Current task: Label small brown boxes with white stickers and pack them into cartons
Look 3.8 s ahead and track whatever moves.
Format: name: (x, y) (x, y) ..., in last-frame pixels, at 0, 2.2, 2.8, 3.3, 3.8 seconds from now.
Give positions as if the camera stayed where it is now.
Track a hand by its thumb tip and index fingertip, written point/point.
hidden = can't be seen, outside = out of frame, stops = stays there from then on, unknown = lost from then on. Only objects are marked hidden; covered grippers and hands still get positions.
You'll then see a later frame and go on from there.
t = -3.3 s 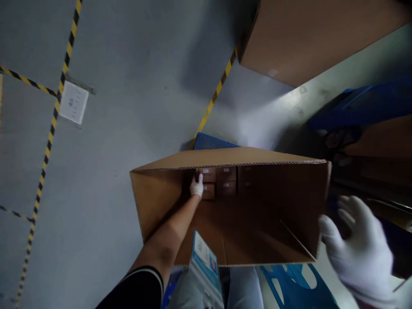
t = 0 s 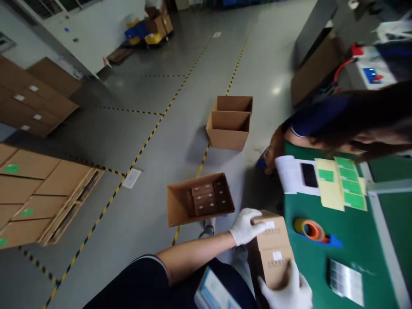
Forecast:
row of three small brown boxes: (274, 256) (220, 192) hidden hidden hidden
left hand: (270, 226)/(265, 218) (210, 192)/(216, 191) unknown

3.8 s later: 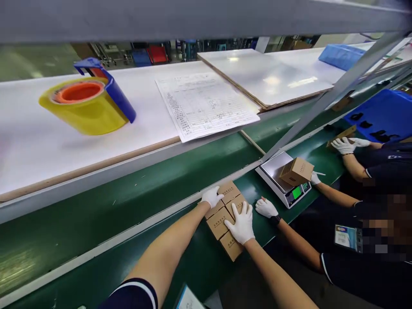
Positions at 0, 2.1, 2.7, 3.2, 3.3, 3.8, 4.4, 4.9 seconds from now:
group of five small brown boxes: (227, 218) (123, 306) outside outside stops
left hand: (223, 196)/(221, 190) outside/(105, 308) outside outside outside outside outside outside
right hand: (226, 221)/(234, 205) outside outside outside outside outside outside outside

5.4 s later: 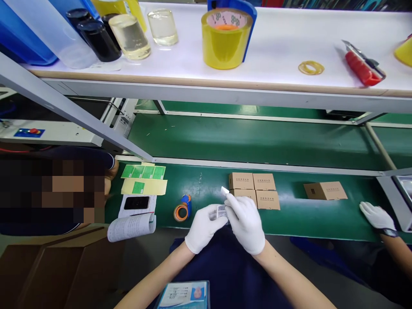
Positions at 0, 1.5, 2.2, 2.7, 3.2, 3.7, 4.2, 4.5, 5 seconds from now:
sheet of white stickers: (221, 214) (218, 193) (219, 191) (216, 195) (216, 201) (216, 201) (215, 202) (223, 206) (222, 220)
small white sticker: (225, 191) (242, 176) stops
small white sticker: hidden hidden hidden (253, 191) (245, 192) stops
left hand: (228, 216)/(229, 210) (214, 195)/(213, 193) (214, 193)/(214, 191) (212, 196)/(211, 193) (212, 201)/(212, 197) unknown
right hand: (231, 208)/(226, 193) (247, 173)/(245, 167) (244, 174)/(242, 166) (259, 187)/(258, 190) (249, 191)/(248, 194) (249, 192)/(247, 194) (251, 193)/(255, 193) (236, 208)/(233, 201) (227, 217)/(225, 214)

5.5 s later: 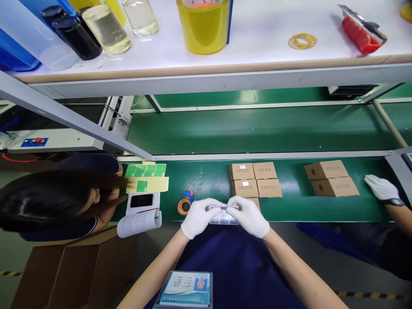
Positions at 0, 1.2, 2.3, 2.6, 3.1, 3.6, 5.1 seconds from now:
sheet of white stickers: (223, 215) (222, 208) (218, 204) (210, 198) (213, 199) (212, 199) (223, 186)
left hand: (220, 209)/(224, 207) (220, 202)/(221, 204) (216, 204)/(218, 198) (209, 199)/(209, 193) (210, 198)/(210, 193) (209, 199)/(210, 194) (222, 184)/(222, 183)
right hand: (230, 209)/(229, 210) (233, 200)/(230, 186) (254, 197)/(256, 183) (258, 200)/(256, 187) (255, 201)/(250, 185) (252, 200)/(247, 184) (268, 163)/(264, 157)

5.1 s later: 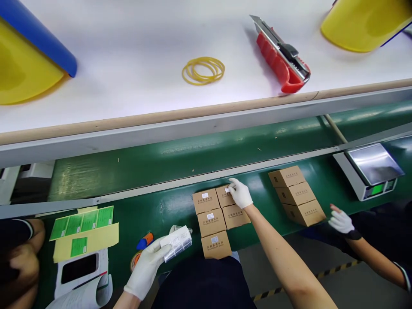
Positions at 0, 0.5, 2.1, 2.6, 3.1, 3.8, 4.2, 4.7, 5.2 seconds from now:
row of three small brown boxes: (297, 195) (297, 195) (297, 195) (301, 194) (280, 205) (260, 210) stops
sheet of white stickers: (176, 243) (175, 246) (173, 255) (178, 251) (183, 247) (194, 283) outside outside outside
left hand: (173, 243)/(177, 233) (171, 247)/(175, 238) (167, 258)/(172, 246) unknown
right hand: (232, 188)/(228, 180) (234, 187)/(239, 178) (246, 205)/(250, 201) (299, 190)/(300, 178) (276, 197)/(275, 185) (225, 254)/(218, 234) (181, 302)/(179, 290) outside outside/(179, 306)

